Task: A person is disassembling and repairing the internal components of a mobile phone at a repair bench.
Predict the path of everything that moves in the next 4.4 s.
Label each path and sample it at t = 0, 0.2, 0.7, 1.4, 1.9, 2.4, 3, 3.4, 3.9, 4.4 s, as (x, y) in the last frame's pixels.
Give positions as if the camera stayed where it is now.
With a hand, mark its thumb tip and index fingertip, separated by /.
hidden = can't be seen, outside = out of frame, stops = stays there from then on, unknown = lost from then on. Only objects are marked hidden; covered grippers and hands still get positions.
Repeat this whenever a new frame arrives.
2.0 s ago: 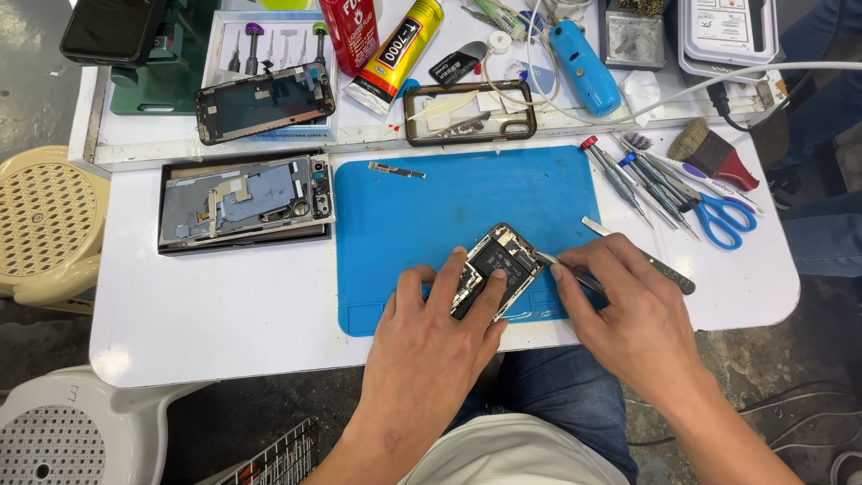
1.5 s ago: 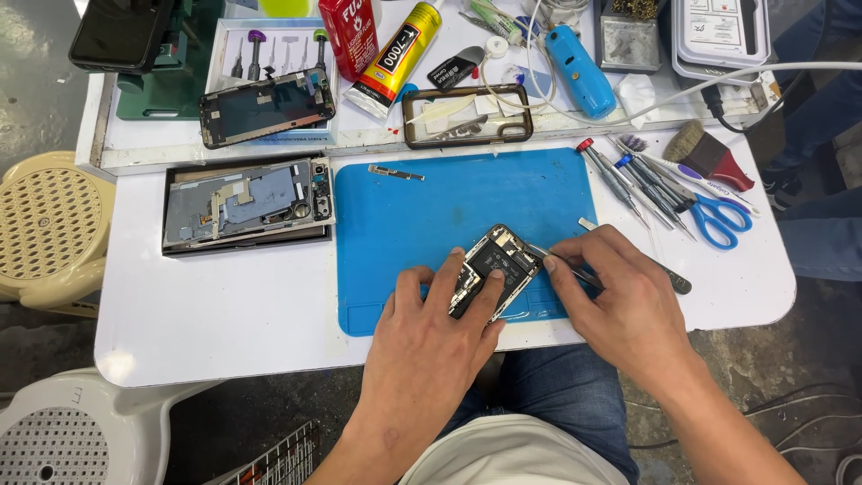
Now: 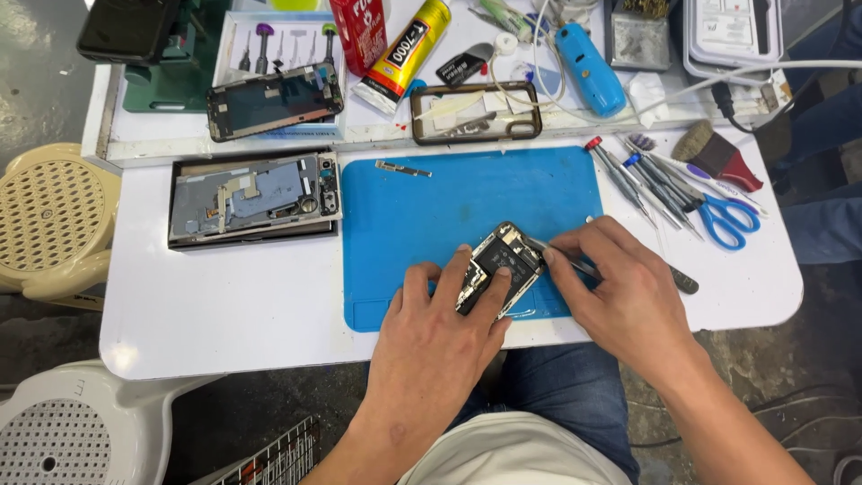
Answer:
metal tweezers: (571, 260) (574, 264) (601, 262) (602, 263) (602, 263) (590, 271) (582, 268) (577, 263) (589, 320) (594, 312)
left hand: (506, 324)/(504, 274) (506, 324)/(503, 274) (530, 305)/(522, 251) (524, 295)/(533, 252) (525, 295)/(533, 252) (524, 321)/(517, 272) (509, 315)/(502, 268) (509, 315)/(500, 268) (551, 341)/(544, 334) (408, 409)/(379, 447)
right hand: (554, 256)/(551, 250) (559, 262)/(553, 256) (588, 255)/(580, 252) (586, 256)/(579, 253) (586, 256)/(578, 253) (575, 266)/(572, 257) (566, 265)/(564, 258) (561, 260)/(559, 255) (581, 321)/(567, 306) (594, 317)/(573, 311)

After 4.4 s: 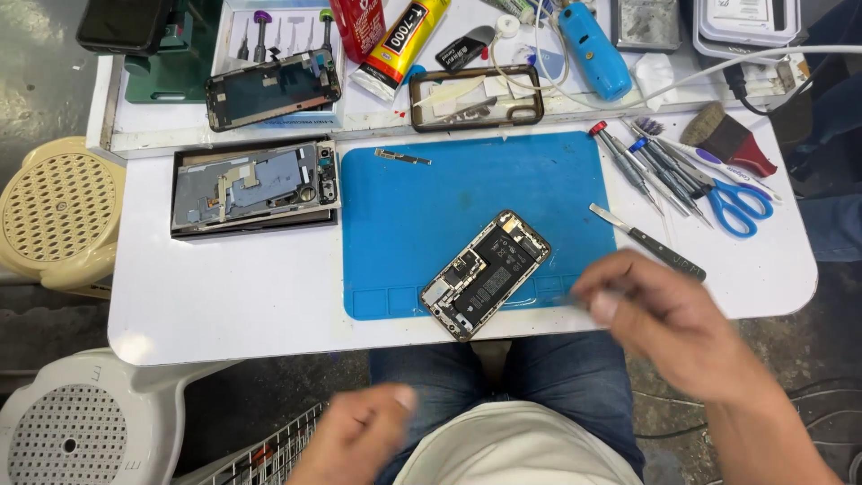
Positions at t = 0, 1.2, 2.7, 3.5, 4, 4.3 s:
metal tweezers: (597, 299) (585, 248) (582, 243) (570, 240) stops
left hand: (410, 396)/(381, 432) (506, 315)/(474, 248) stops
right hand: (597, 303)/(576, 298) (567, 246)/(568, 238) (568, 240)/(569, 232) (552, 237)/(559, 235) (562, 240)/(568, 242) (554, 236)/(560, 240)

